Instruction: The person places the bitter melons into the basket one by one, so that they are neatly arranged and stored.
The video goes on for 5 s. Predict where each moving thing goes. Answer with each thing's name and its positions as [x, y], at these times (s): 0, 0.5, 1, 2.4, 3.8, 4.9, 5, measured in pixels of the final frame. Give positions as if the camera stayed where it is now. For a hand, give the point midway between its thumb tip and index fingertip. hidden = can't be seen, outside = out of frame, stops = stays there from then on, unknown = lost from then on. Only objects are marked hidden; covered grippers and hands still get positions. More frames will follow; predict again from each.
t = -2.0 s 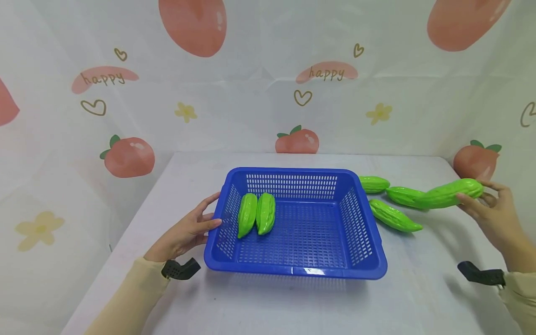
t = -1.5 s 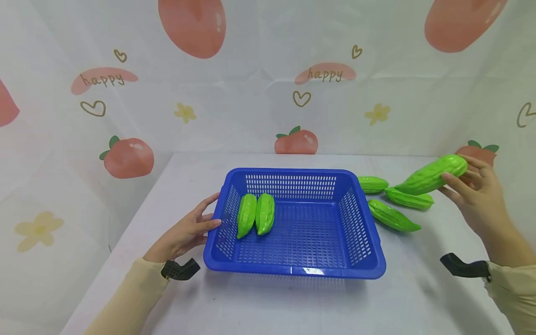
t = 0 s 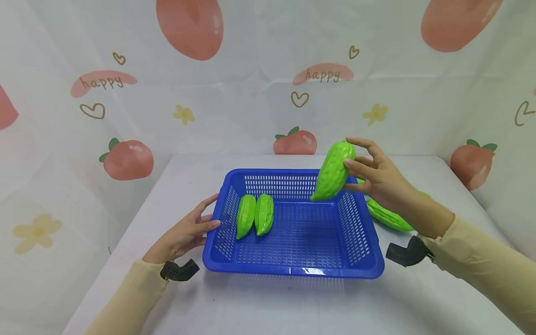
green bitter melon: [333, 171] [308, 185] [298, 196] [285, 217] stops
right hand: [344, 150] [314, 165] [300, 177] [281, 199] stops

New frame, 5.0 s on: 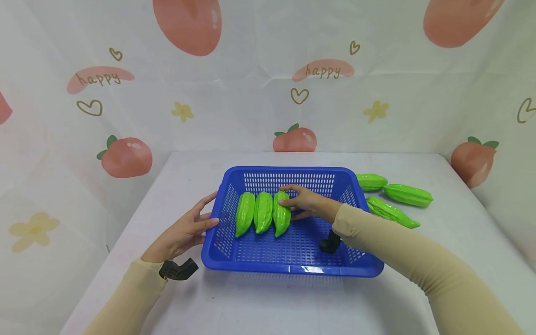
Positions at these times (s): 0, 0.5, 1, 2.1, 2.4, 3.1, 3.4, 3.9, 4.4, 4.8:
right hand: [277, 196] [277, 196] [277, 196] [279, 195] [281, 188] [299, 157] [324, 139] [380, 130] [391, 159] [385, 183]

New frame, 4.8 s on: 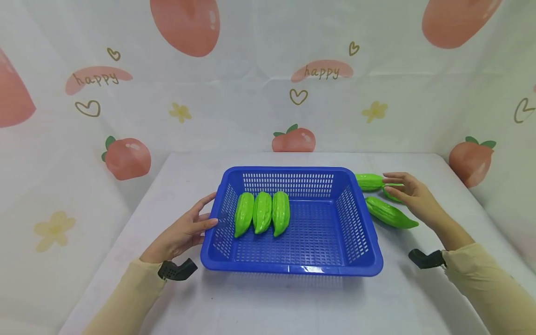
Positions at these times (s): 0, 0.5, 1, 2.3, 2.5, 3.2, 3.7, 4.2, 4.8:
green bitter melon: [390, 213] [390, 213] [389, 214] [396, 193] [395, 189] [386, 174] [369, 160] [338, 159] [310, 173]
right hand: [385, 183] [383, 197] [379, 203] [390, 183] [392, 177] [385, 163] [371, 144] [339, 138] [311, 154]

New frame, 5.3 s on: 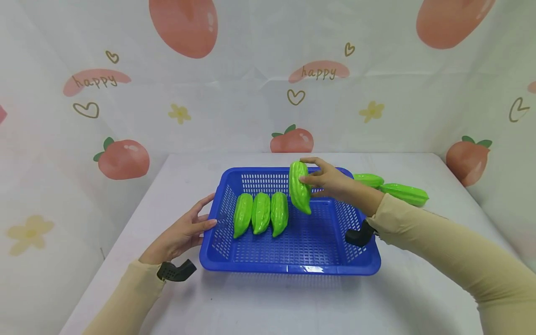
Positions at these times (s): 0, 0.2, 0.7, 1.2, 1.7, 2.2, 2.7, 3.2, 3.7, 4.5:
green bitter melon: [300, 187] [299, 191] [299, 200] [300, 207] [298, 211] stops
right hand: [299, 169] [298, 173] [297, 184] [296, 192] [296, 195] stops

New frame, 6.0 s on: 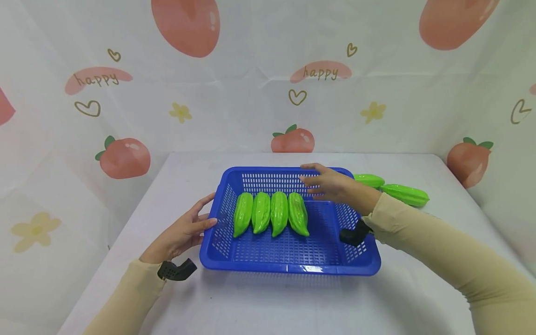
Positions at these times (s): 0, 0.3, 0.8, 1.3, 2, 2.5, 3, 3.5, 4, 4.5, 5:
right hand: [300, 173] [314, 154] [349, 129] [382, 127] [406, 151] [417, 167] [416, 173] [415, 181] [413, 185] [412, 191] [412, 194]

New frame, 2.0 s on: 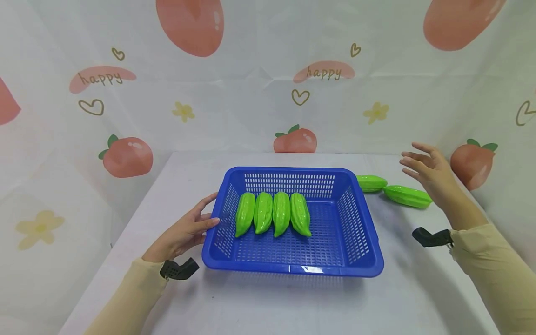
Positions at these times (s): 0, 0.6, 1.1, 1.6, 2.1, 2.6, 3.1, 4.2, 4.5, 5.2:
green bitter melon: [408, 196] [408, 196] [408, 196] [408, 196] [408, 196] [407, 196] [407, 195] [411, 195] [411, 187] [403, 161]
right hand: [410, 152] [421, 168] [419, 174] [419, 182] [417, 187] [415, 192] [415, 195] [419, 191] [418, 183] [417, 150]

